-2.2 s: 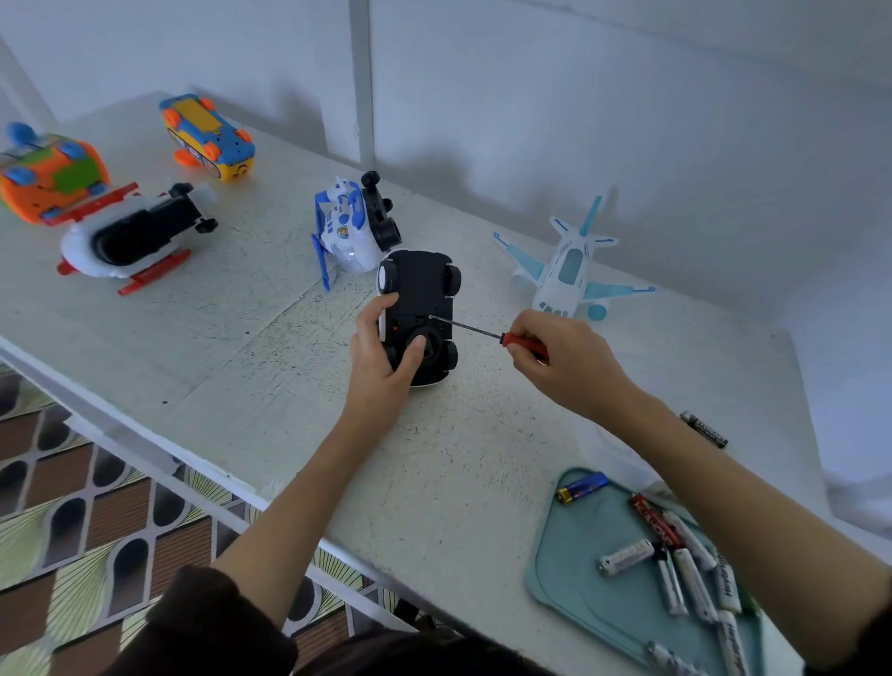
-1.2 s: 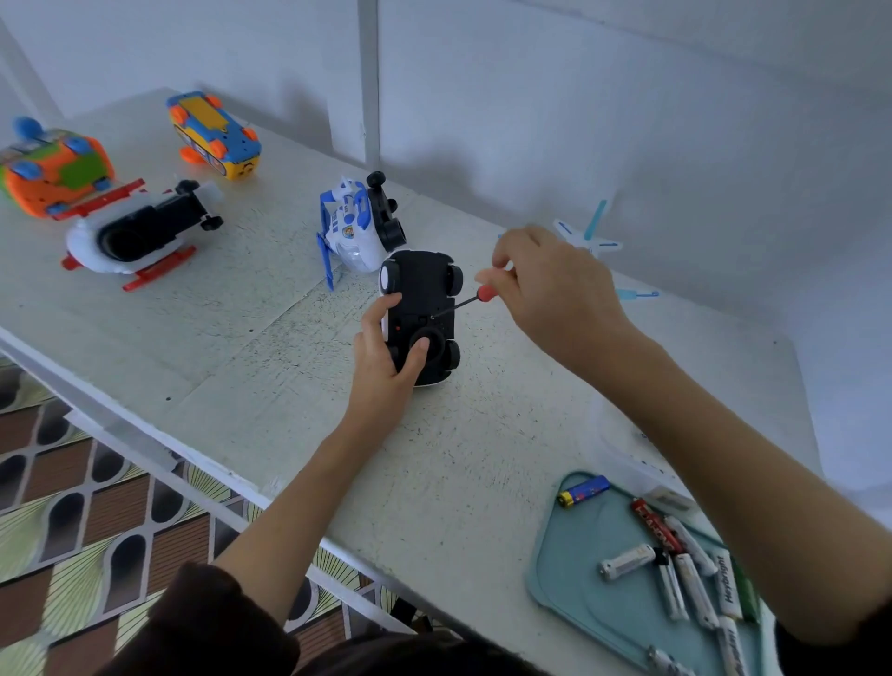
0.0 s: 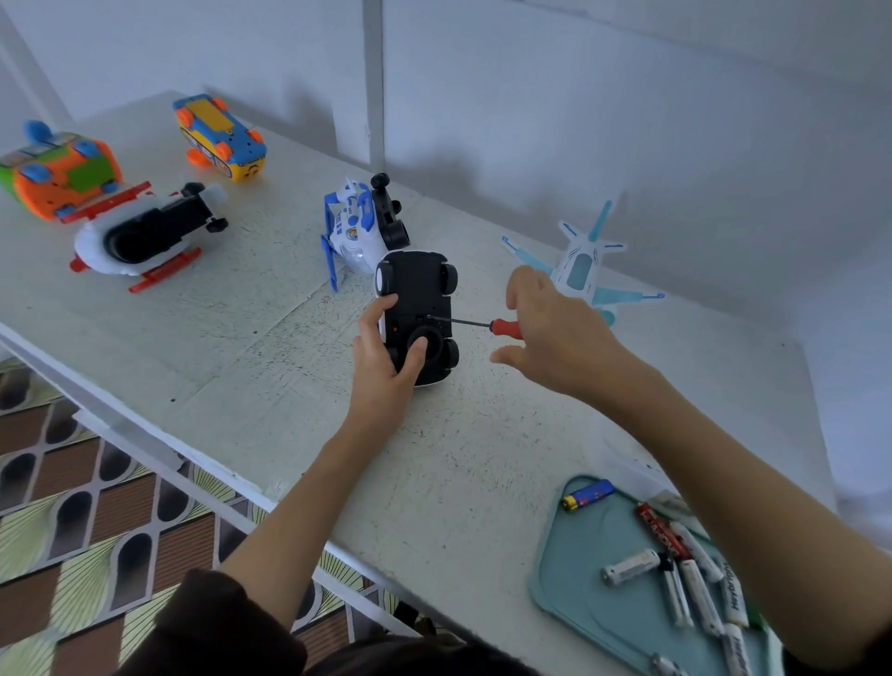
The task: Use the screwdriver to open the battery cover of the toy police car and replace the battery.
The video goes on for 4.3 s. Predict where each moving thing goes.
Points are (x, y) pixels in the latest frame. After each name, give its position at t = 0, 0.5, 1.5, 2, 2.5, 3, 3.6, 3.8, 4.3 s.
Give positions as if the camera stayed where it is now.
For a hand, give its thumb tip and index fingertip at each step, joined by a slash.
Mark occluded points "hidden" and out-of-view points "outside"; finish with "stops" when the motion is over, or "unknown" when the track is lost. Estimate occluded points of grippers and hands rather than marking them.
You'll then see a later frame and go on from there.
white toy police car: (417, 316) (417, 316) (417, 317) (417, 317) (422, 318) (420, 319) (420, 319) (423, 320) (384, 302)
red-handled screwdriver: (493, 326) (492, 311) (495, 311) (476, 316) (492, 320) (500, 338) (510, 418) (508, 428) (526, 427)
left hand: (425, 337)/(400, 294) (425, 336)/(400, 294) (424, 339)/(398, 295) (424, 340)/(398, 295) (427, 342)/(404, 296) (425, 339)/(402, 294) (427, 340)/(402, 294) (429, 338)/(406, 294) (388, 343)/(325, 275)
right hand: (481, 344)/(506, 305) (482, 310)/(503, 280) (483, 314)/(513, 291) (475, 303)/(514, 314) (473, 323)/(502, 300) (503, 331)/(518, 353) (513, 420)/(514, 406) (500, 407)/(495, 387) (408, 240)/(403, 244)

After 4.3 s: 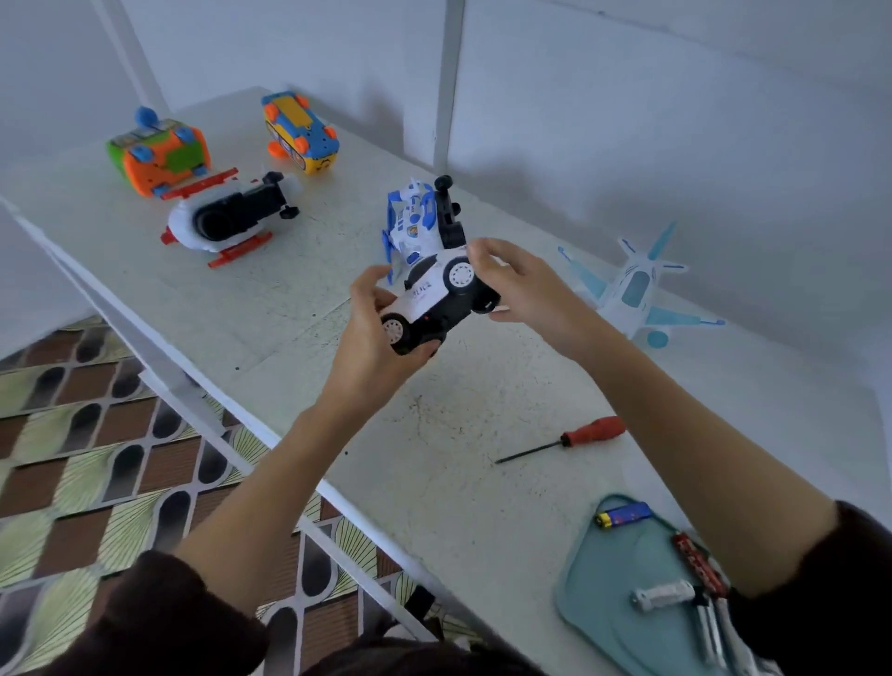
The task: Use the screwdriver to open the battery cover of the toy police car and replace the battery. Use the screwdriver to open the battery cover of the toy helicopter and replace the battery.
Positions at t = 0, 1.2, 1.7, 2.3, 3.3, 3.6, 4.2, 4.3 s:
white toy police car: (438, 300) (435, 347) stops
white and blue toy helicopter: (421, 223) (421, 223) (421, 223) (421, 223) (401, 201) (392, 152) (498, 152) (526, 147)
left hand: (436, 339)/(385, 268) (447, 398)/(394, 323) (454, 403)/(401, 328) (423, 329)/(397, 290) (410, 235)/(392, 198) (383, 177)/(379, 136) (460, 133)/(464, 105) (470, 118)/(459, 122)
right hand: (468, 241)/(461, 245) (470, 357)/(446, 301) (472, 349)/(450, 296) (520, 317)/(469, 262) (437, 222)/(427, 189) (433, 173)/(428, 126) (523, 212)/(548, 173) (539, 214)/(572, 179)

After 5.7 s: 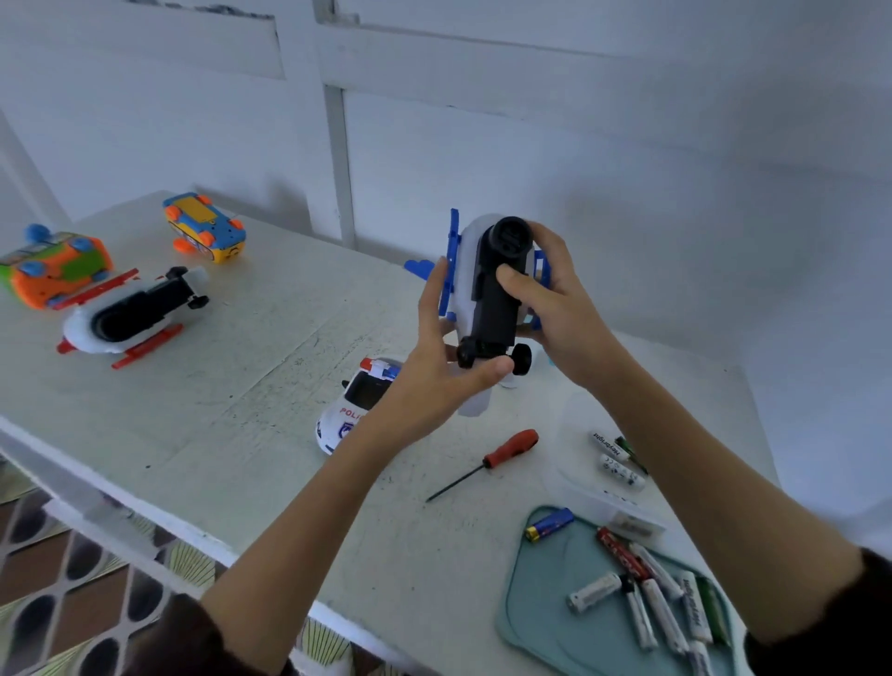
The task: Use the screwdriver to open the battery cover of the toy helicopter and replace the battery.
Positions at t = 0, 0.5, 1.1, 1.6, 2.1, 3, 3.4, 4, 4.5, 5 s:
red-handled screwdriver: (489, 461) (489, 461) (489, 461) (488, 461) (489, 436) (510, 339) (506, 337) (503, 315) (522, 330) (534, 325)
white and blue toy helicopter: (492, 290) (485, 315) (476, 325) (447, 301) (435, 294) (409, 270) (405, 270) (424, 277) (457, 306) (466, 324)
left hand: (515, 357)/(446, 258) (526, 375)/(469, 269) (503, 388)/(458, 285) (485, 371)/(430, 271) (476, 361)/(410, 266) (451, 334)/(387, 243) (443, 334)/(381, 243) (455, 340)/(400, 251) (490, 368)/(438, 281) (491, 375)/(453, 299)
right hand: (500, 268)/(513, 225) (491, 294)/(504, 246) (488, 313)/(496, 251) (500, 457)/(478, 435) (500, 441)/(485, 436) (518, 346)/(526, 344) (505, 342)/(518, 342) (517, 314)/(517, 317) (504, 284)/(565, 308) (522, 331)/(527, 330)

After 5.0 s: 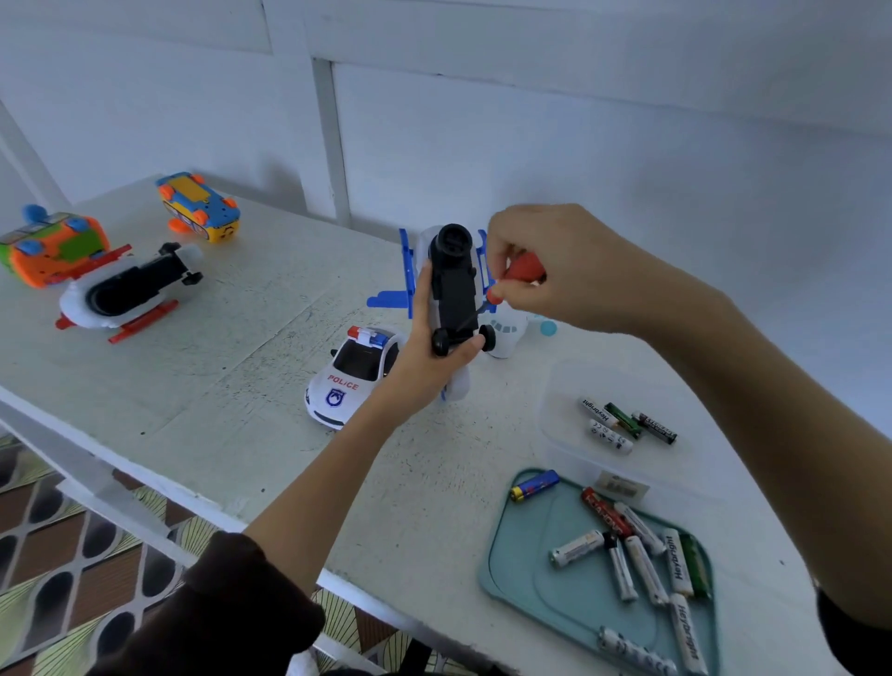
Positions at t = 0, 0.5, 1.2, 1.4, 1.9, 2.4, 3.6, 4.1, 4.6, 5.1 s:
red-handled screwdriver: (510, 279) (503, 282) (503, 286) (504, 301) (510, 318) (518, 316) (517, 372) (530, 333) (529, 272) (539, 265)
white AA battery: hidden hidden hidden hidden hidden hidden hidden (452, 300) (462, 301) (470, 303)
white AA battery: hidden hidden hidden hidden hidden hidden hidden (440, 301) (450, 300) (457, 302)
left hand: (477, 339)/(437, 263) (479, 339)/(439, 263) (480, 341)/(444, 266) (481, 339)/(441, 262) (477, 339)/(437, 262) (482, 345)/(447, 269) (468, 346)/(422, 266) (461, 323)/(422, 263) (470, 323)/(438, 266) (475, 329)/(452, 268)
right hand: (497, 284)/(501, 282) (488, 288)/(480, 283) (501, 291)/(491, 299) (484, 259)/(548, 288) (517, 308)/(536, 319) (533, 301)/(514, 304) (519, 378)/(526, 376) (533, 340)/(537, 349) (536, 281)/(537, 284) (544, 269)/(545, 269)

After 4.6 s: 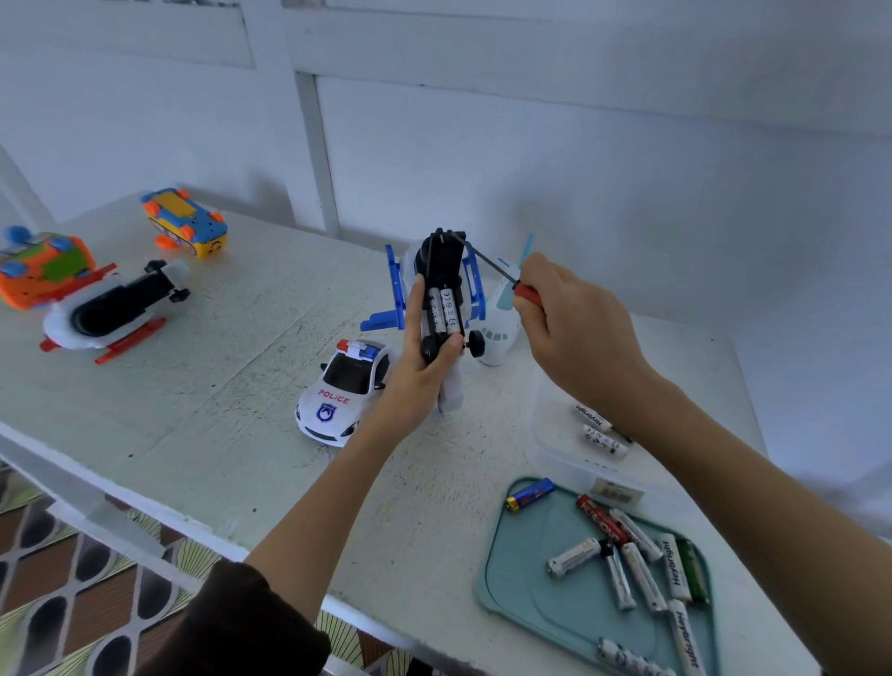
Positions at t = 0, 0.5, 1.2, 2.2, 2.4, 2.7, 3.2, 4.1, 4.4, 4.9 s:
red-handled screwdriver: (513, 283) (521, 276) (546, 307) (638, 374) (635, 381) (647, 381) (704, 325) (759, 372) (758, 391) (733, 345)
white and blue toy helicopter: (440, 294) (449, 294) (473, 293) (573, 274) (581, 275) (591, 274) (607, 280) (632, 324) (633, 316) (641, 298)
white AA battery: (450, 311) (458, 312) (482, 309) (590, 299) (595, 296) (606, 294) (619, 302) (641, 352) (615, 451) (615, 451)
white AA battery: (438, 311) (445, 312) (468, 308) hidden hidden hidden hidden hidden hidden (634, 312)
left hand: (459, 333)/(424, 277) (464, 339)/(438, 278) (485, 337)/(474, 272) (580, 316)/(590, 249) (588, 313)/(599, 246) (599, 312)/(614, 245) (605, 318)/(636, 256) (618, 363)/(671, 311) (622, 350)/(671, 298) (641, 337)/(682, 273)
right hand: (522, 290)/(524, 293) (530, 278)/(530, 277) (547, 309)/(553, 313) (640, 377)/(653, 386) (634, 387)/(639, 396) (644, 387)/(651, 393) (712, 328)/(716, 328) (763, 373)/(780, 379) (762, 392)/(787, 403) (737, 349)/(750, 356)

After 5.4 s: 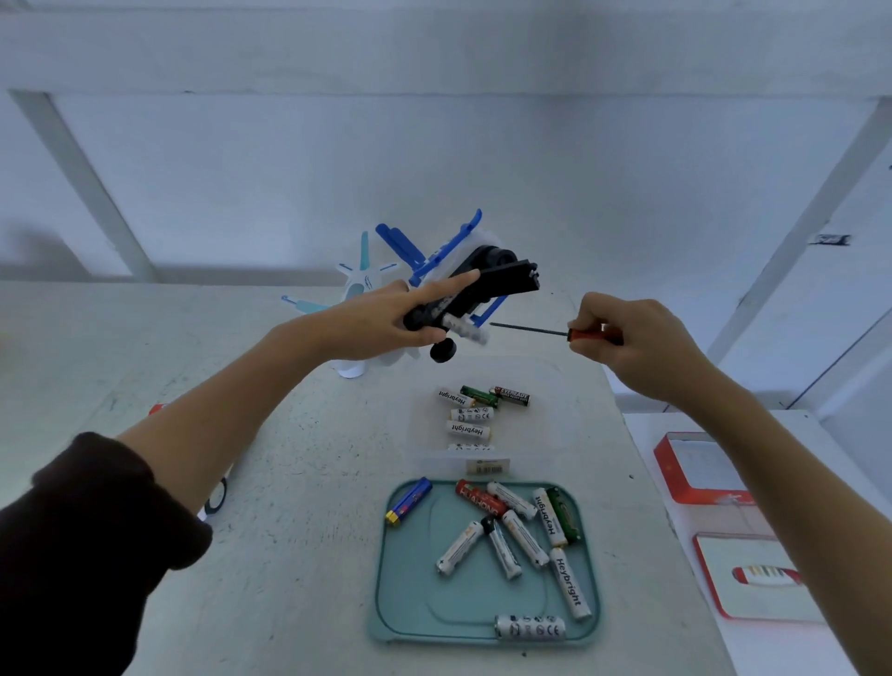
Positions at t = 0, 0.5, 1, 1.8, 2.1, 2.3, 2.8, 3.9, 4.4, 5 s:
red-handled screwdriver: (569, 333) (507, 340) (498, 340) (529, 300) (537, 308) (547, 321) (567, 329) (575, 355) (546, 376) (329, 492)
white and blue toy helicopter: (449, 287) (459, 271) (446, 255) (456, 283) (467, 290) (478, 298) (488, 300) (477, 309) (449, 298) (277, 318)
white AA battery: (466, 329) (499, 420) (499, 420) (499, 420) (499, 420) (499, 420) (499, 420) (499, 420) (499, 420) hidden
white AA battery: hidden hidden (445, 273) (453, 296) (462, 302) (468, 306) (481, 315) (475, 338) (475, 414) hidden
left hand: (450, 320)/(473, 261) (461, 315)/(476, 250) (457, 289)/(458, 220) (460, 317)/(483, 254) (464, 323)/(492, 266) (475, 330)/(506, 274) (482, 331)/(515, 277) (467, 337)/(502, 287) (452, 338)/(475, 278) (303, 361)/(265, 293)
right hand: (573, 339)/(587, 338) (508, 342)/(521, 347) (506, 347)/(513, 365) (527, 296)/(538, 302) (537, 306)/(544, 308) (551, 320)/(558, 324) (570, 330)/(583, 341) (573, 350)/(605, 360) (549, 379)/(566, 382) (341, 480)/(318, 487)

